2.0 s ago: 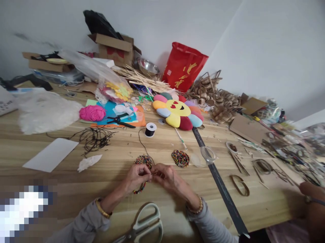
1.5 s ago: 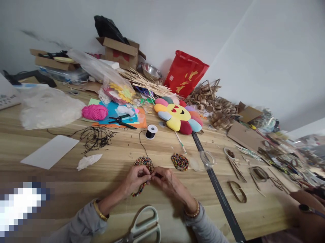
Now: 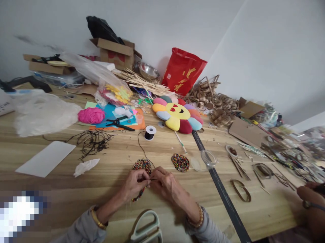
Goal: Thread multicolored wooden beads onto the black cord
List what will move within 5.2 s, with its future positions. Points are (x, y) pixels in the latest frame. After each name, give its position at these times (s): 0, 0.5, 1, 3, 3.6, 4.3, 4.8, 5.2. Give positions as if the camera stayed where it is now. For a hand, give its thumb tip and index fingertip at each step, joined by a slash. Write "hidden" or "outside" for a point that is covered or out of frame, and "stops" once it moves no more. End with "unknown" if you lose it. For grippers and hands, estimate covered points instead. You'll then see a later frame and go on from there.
multicolored bead loop on black cord: (140, 192) (141, 192) (144, 191) (149, 190) stops
left hand: (151, 182)/(148, 184) (152, 181)/(149, 184) (157, 180)/(151, 182) (161, 179)/(153, 182) (159, 179)/(154, 183) (156, 177)/(151, 180) (158, 186)/(154, 187) (158, 181)/(152, 184)
right hand: (152, 182)/(150, 183) (153, 182)/(150, 183) (156, 181)/(153, 183) (158, 183)/(157, 185) (158, 178)/(156, 180) (158, 184)/(154, 182) (156, 182)/(154, 182) (158, 180)/(157, 181)

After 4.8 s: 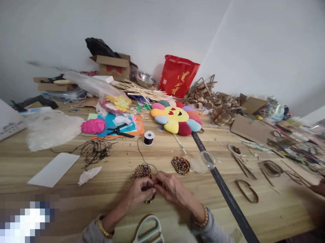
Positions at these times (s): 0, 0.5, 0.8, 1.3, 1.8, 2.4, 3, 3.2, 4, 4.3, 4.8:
left hand: (157, 190)/(154, 191) (156, 185)/(151, 189) (156, 183)/(151, 188) (156, 183)/(151, 187) (156, 184)/(151, 187) (155, 181)/(151, 185) (157, 186)/(152, 186) (157, 184)/(152, 187) (156, 186)/(151, 188) (157, 186)/(150, 187) (155, 183)/(149, 186)

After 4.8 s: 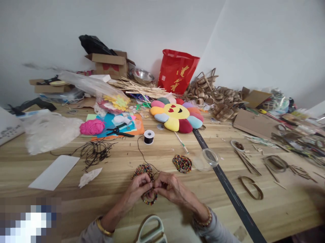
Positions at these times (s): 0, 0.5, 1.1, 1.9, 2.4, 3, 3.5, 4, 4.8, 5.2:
multicolored bead loop on black cord: (149, 196) (148, 193) (151, 193) (156, 193) (155, 193) (156, 192) (155, 192) (156, 190) (154, 195) (154, 194)
left hand: (156, 184)/(150, 187) (156, 188)/(150, 188) (156, 193)/(150, 191) (150, 190)/(153, 195) (150, 188)/(152, 194) (151, 187)/(154, 195) (153, 187)/(155, 194) (154, 188)/(158, 194) (155, 184)/(153, 187) (156, 184)/(151, 186)
right hand: (155, 190)/(156, 192) (153, 195)/(153, 197) (156, 183)/(155, 186) (156, 186)/(157, 188) (155, 184)/(157, 189) (156, 184)/(159, 189) (157, 183)/(161, 187) (158, 182)/(158, 185) stops

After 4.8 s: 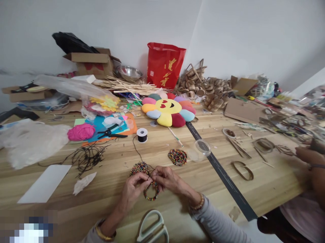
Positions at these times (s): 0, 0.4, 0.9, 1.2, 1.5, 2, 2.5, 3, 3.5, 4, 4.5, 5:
multicolored bead loop on black cord: (151, 191) (150, 191) (148, 195) (148, 199) (149, 197) (150, 196) (150, 196) (147, 193) stops
left hand: (151, 181)/(149, 184) (151, 181)/(147, 184) (151, 180)/(145, 183) (151, 182)/(146, 184) (152, 186)/(148, 184) (153, 184)/(150, 184) (153, 184)/(150, 185) (152, 184)/(150, 187) (153, 187)/(151, 187) (152, 185)/(150, 187) stops
right hand: (152, 178)/(154, 180) (153, 179)/(154, 181) (151, 187)/(147, 187) (151, 190)/(148, 190) (153, 186)/(150, 185) (151, 186)/(150, 188) (152, 187)/(149, 186) (152, 186)/(150, 187) (153, 183)/(153, 186) (155, 181)/(153, 181) (153, 183)/(149, 180) (152, 185)/(151, 185)

